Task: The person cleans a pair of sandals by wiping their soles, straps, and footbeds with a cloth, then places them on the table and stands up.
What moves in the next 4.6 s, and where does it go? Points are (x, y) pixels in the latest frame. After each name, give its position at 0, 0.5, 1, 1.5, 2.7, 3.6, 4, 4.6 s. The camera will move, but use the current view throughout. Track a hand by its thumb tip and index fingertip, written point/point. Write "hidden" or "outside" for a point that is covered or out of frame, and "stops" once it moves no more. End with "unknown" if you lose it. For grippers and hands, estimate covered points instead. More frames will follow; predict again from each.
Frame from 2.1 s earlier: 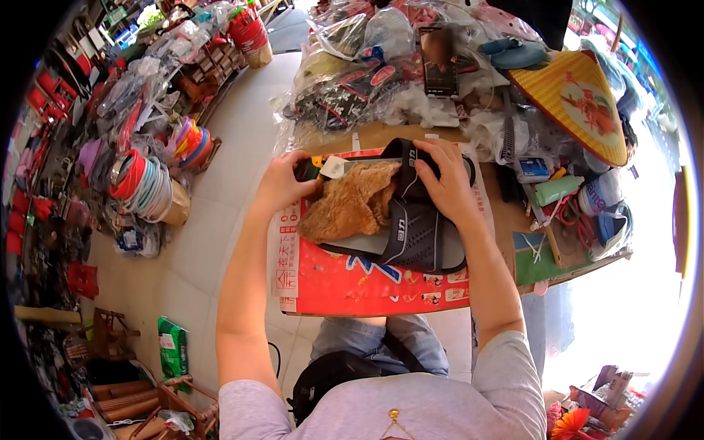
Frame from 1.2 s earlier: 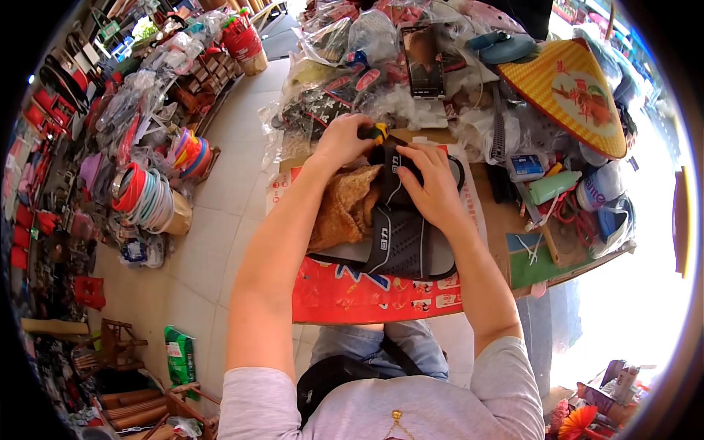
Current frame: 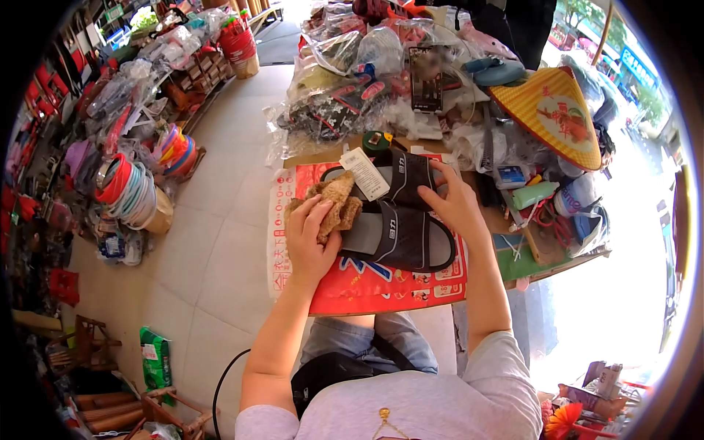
brown fluffy cloth: (334, 205) (330, 209) (287, 198) (313, 205) (313, 200) (340, 197) (355, 196) (362, 192)
black and grey sandal with paper tag: (389, 178) (390, 181) (399, 183) (383, 200) (375, 201) (383, 197) stops
black and grey sandal: (384, 236) (384, 235) (396, 247) (382, 266) stops
left hand: (331, 229)/(328, 202) (333, 222)/(325, 199) (281, 204)/(260, 187) (308, 215)/(299, 189) (308, 212)/(309, 178) (335, 221)/(344, 196) (359, 213)/(371, 189) (364, 204)/(371, 175)
right hand: (422, 190)/(433, 166) (441, 191)/(437, 177) (453, 192)/(450, 177) (424, 216)/(430, 192) (392, 181)/(394, 166) (393, 181)/(393, 166) (392, 179)/(393, 166) (398, 171)/(398, 162)

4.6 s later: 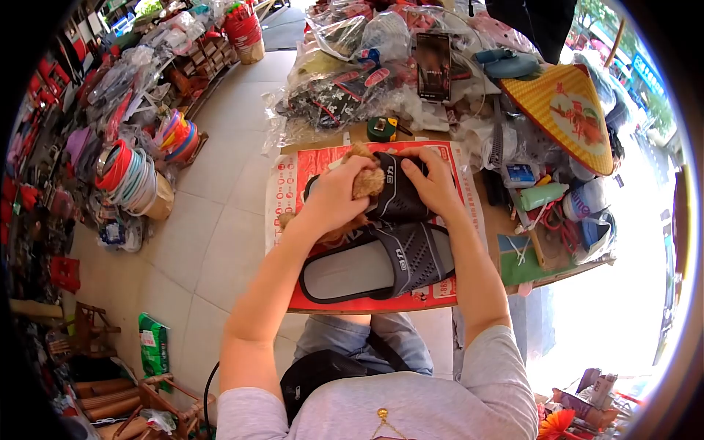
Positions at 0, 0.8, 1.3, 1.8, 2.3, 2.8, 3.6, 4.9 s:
brown fluffy cloth: (361, 185) (299, 191) (335, 269) (337, 269) (319, 248) (311, 232) (340, 237) (292, 237)
left hand: (363, 198)/(371, 167) (301, 210)/(302, 178) (332, 303)/(345, 250) (335, 304)/(357, 248) (317, 262)/(333, 227) (307, 249)/(317, 223) (342, 262)/(347, 235) (290, 245)/(292, 219)

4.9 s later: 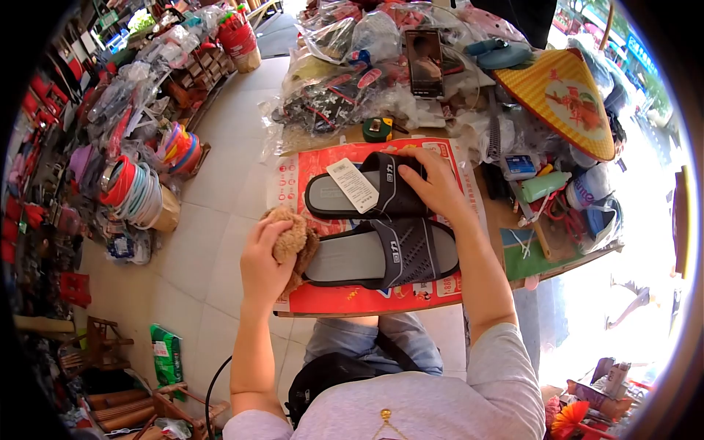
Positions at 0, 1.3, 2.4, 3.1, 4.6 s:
brown fluffy cloth: (292, 243) (327, 189) (340, 179) (339, 178) (334, 177)
left hand: (291, 250)/(291, 225) (321, 198)/(327, 170) (339, 193)/(342, 166) (337, 194)/(341, 167) (343, 191)/(347, 167)

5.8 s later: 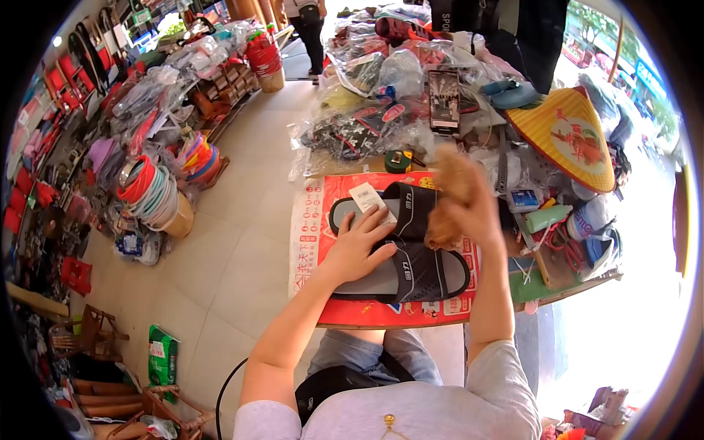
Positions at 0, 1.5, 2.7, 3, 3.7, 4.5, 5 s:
brown fluffy cloth: (451, 198) (514, 260) (528, 263) stops
left hand: (393, 251)/(389, 226) (347, 272)/(334, 231) (334, 280)/(328, 252) (334, 279)/(327, 253) (332, 277)/(327, 253) stops
right hand: (445, 200)/(455, 157) (518, 252)/(526, 226) (425, 104)/(465, 97) (425, 102)/(463, 99) (450, 131)/(488, 114) (457, 228)/(465, 203) (452, 232)/(458, 211)

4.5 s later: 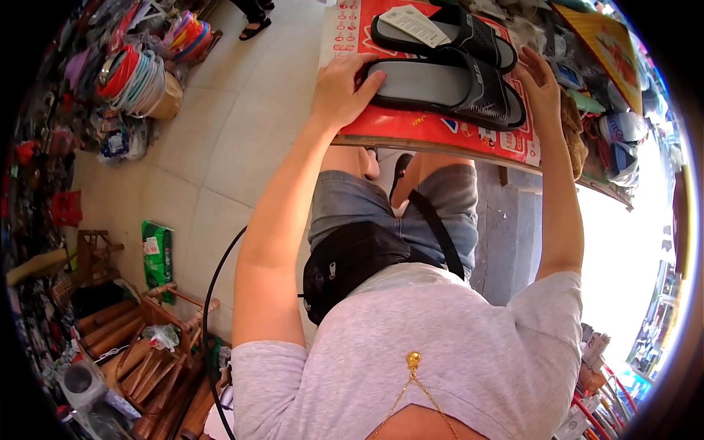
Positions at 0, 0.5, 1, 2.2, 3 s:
left hand: (381, 73)/(372, 56) (381, 74)/(373, 58) (380, 75)/(373, 57) (229, 164)/(235, 164) (153, 119)/(163, 128)
right hand: (515, 64)/(521, 47) (511, 67)/(514, 51) (516, 67)/(519, 51) (250, 50)/(247, 51) (256, 37)/(266, 55)

